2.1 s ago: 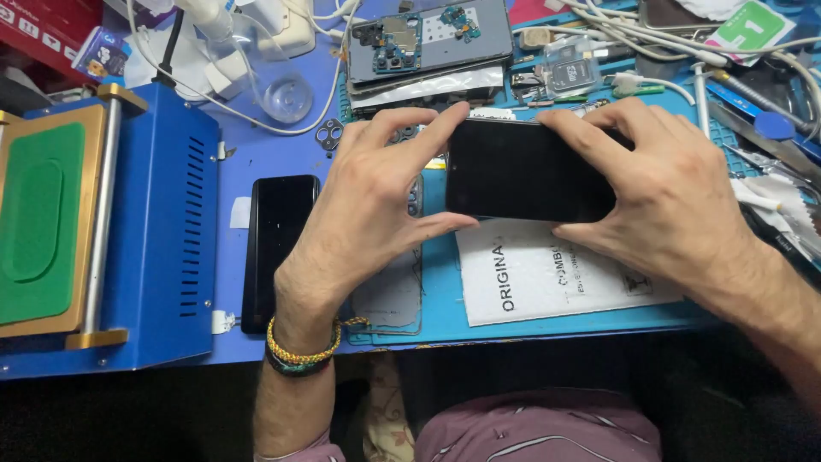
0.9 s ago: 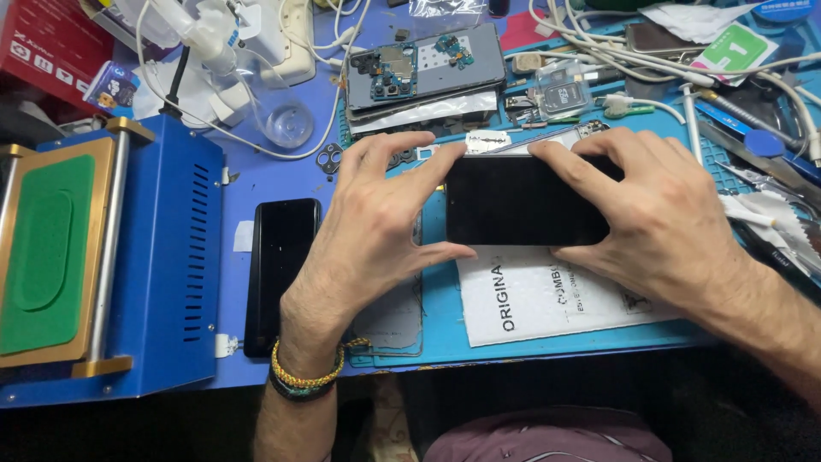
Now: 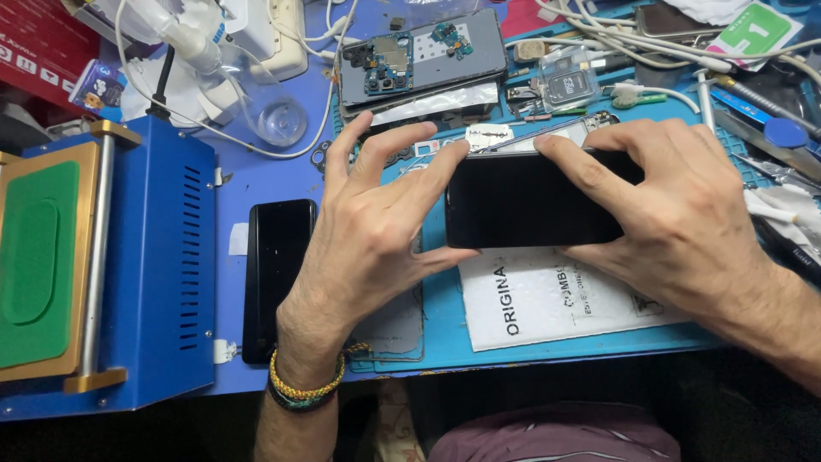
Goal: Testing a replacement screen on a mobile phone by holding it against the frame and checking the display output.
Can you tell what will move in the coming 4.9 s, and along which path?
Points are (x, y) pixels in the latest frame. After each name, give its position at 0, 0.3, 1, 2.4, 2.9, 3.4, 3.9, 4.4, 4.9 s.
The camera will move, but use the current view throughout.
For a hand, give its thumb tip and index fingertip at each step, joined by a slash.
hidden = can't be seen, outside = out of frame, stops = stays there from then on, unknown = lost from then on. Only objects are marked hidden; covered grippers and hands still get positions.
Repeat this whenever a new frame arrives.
Samsung phone with black replacement screen: (552, 199) (546, 187) (554, 225) (536, 57) (537, 68) (534, 71) (530, 80) stops
left hand: (482, 257)/(458, 144) (473, 236)/(451, 123) (493, 270)/(459, 143) (538, 205)/(445, 47) (537, 209)/(451, 53) (538, 211)/(454, 57) (534, 216)/(456, 64) stops
right hand: (527, 251)/(549, 138) (536, 224)/(571, 106) (597, 221)/(585, 169) (610, 57)/(553, 66) (600, 66)/(544, 74) (597, 70)/(543, 81) (589, 77)/(544, 90) (587, 78)/(541, 99) (588, 77)/(545, 100)

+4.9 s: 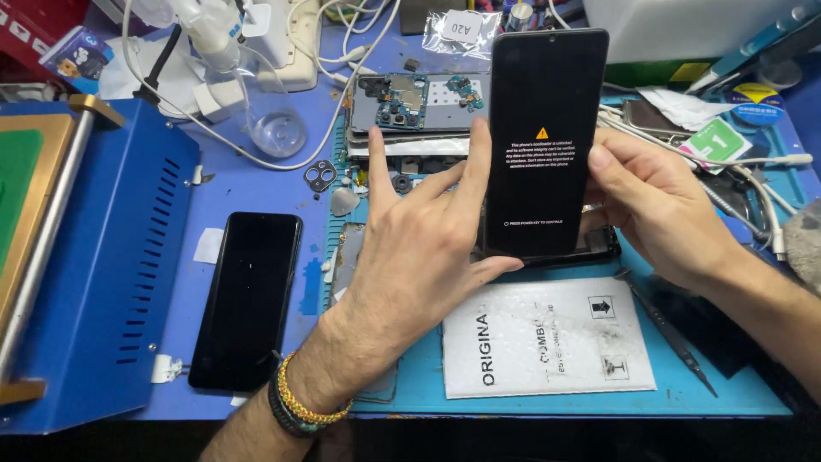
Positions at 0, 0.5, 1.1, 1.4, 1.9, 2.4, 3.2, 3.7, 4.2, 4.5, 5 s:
Samsung phone with black replacement screen: (540, 146) (542, 146) (549, 180) (542, 230) (531, 282) (541, 258) (537, 250) (539, 248) (537, 240) stops
left hand: (523, 273)/(480, 118) (528, 275)/(479, 121) (537, 311)/(489, 141) (558, 278)/(432, 96) (462, 182)/(478, 182) (465, 183)/(476, 164) (468, 188)/(483, 155) (482, 195)/(481, 151) (501, 221)/(486, 140) (501, 227)/(487, 154) (503, 224)/(478, 157)
right hand: (593, 153)/(548, 164) (594, 153)/(549, 160) (597, 162)/(569, 169) (582, 208)/(541, 195) (563, 261)/(513, 244) (581, 236)/(532, 218) (583, 232)/(537, 216) (561, 206)/(537, 227) (570, 185)/(571, 221) (571, 186)/(577, 221) (570, 187)/(557, 213)

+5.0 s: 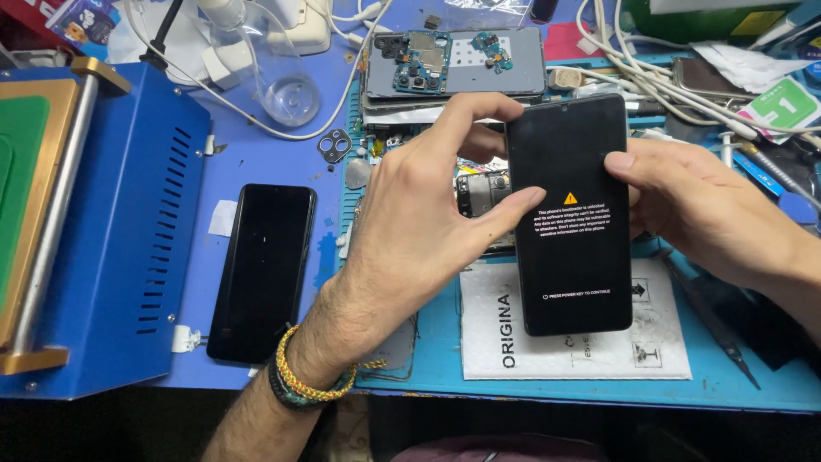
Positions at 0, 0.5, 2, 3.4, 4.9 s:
left hand: (537, 196)/(513, 119) (535, 196)/(504, 117) (529, 202)/(511, 127) (528, 203)/(511, 128) (528, 204)/(498, 82)
right hand: (611, 156)/(594, 185) (607, 158)/(588, 189) (597, 181)/(566, 198) (594, 184)/(559, 191) (588, 187)/(553, 193)

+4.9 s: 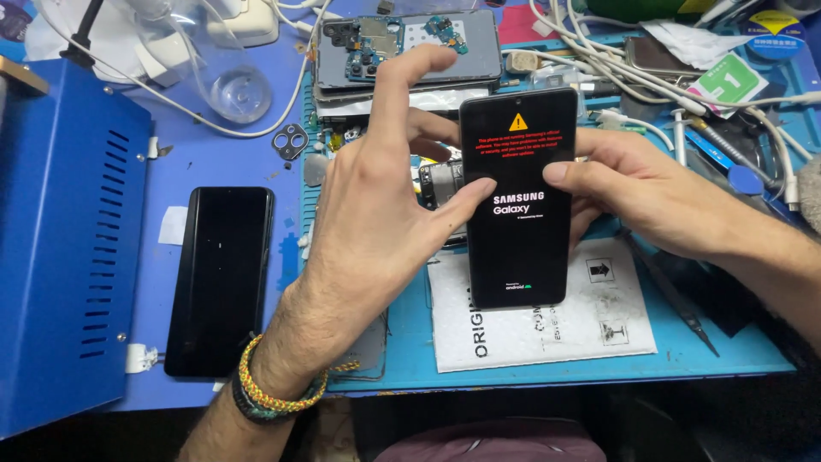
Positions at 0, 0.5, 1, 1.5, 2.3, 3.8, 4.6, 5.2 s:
left hand: (488, 193)/(446, 67) (478, 121)/(378, 16) (357, 172)/(158, 68) (352, 148)/(256, 118) (156, 433)/outside (444, 132)/(462, 105) (441, 129)/(459, 108) (447, 131)/(459, 110)
right hand: (548, 172)/(516, 180) (543, 187)/(507, 176) (541, 183)/(508, 174) (540, 181)/(502, 167) (531, 179)/(496, 166) (537, 193)/(512, 184) stops

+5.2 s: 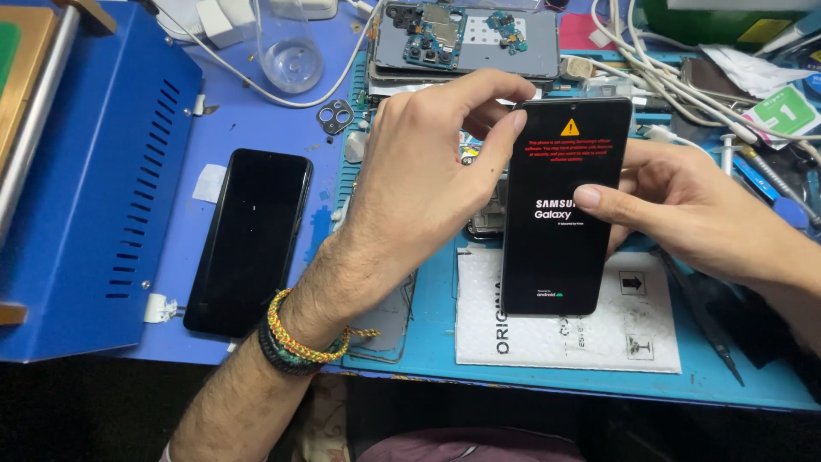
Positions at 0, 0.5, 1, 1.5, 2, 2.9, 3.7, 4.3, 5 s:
right hand: (581, 199)/(553, 188) (579, 197)/(552, 187) (579, 199)/(551, 187) (578, 199)/(550, 188) (580, 199)/(553, 188) (751, 109)/(576, 73) (723, 121)/(569, 89) (687, 153)/(586, 106) (689, 143)/(568, 87)

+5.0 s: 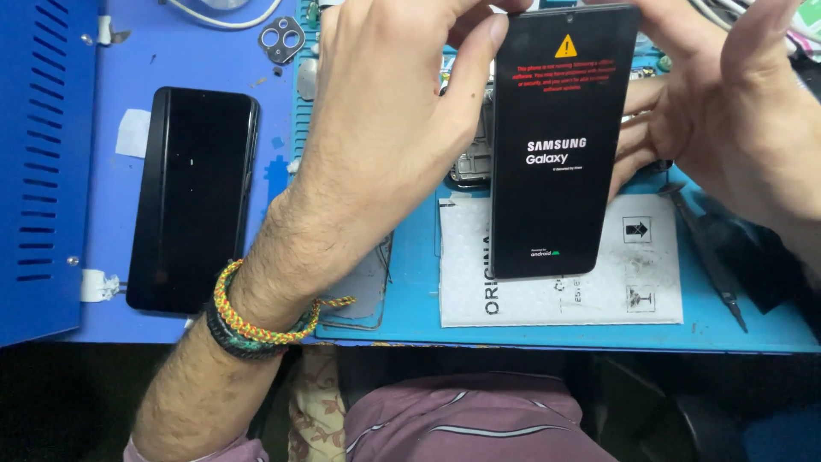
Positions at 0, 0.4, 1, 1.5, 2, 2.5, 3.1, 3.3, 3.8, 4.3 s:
left hand: (494, 29)/(511, 11) (481, 20)/(519, 9) (525, 89)/outside (524, 101)/(559, 29) (527, 99)/(553, 32) (528, 99)/(555, 28) (527, 103)/outside (531, 103)/outside (488, 60)/(519, 2) (486, 37)/(522, 19)
right hand: (772, 30)/outside (782, 18)/outside (776, 15)/outside (775, 5)/(561, 4) (769, 12)/(561, 7) (767, 9)/(562, 7) (759, 14)/(570, 3) (766, 13)/(569, 3) (760, 12)/(572, 0) (755, 15)/(572, 2)

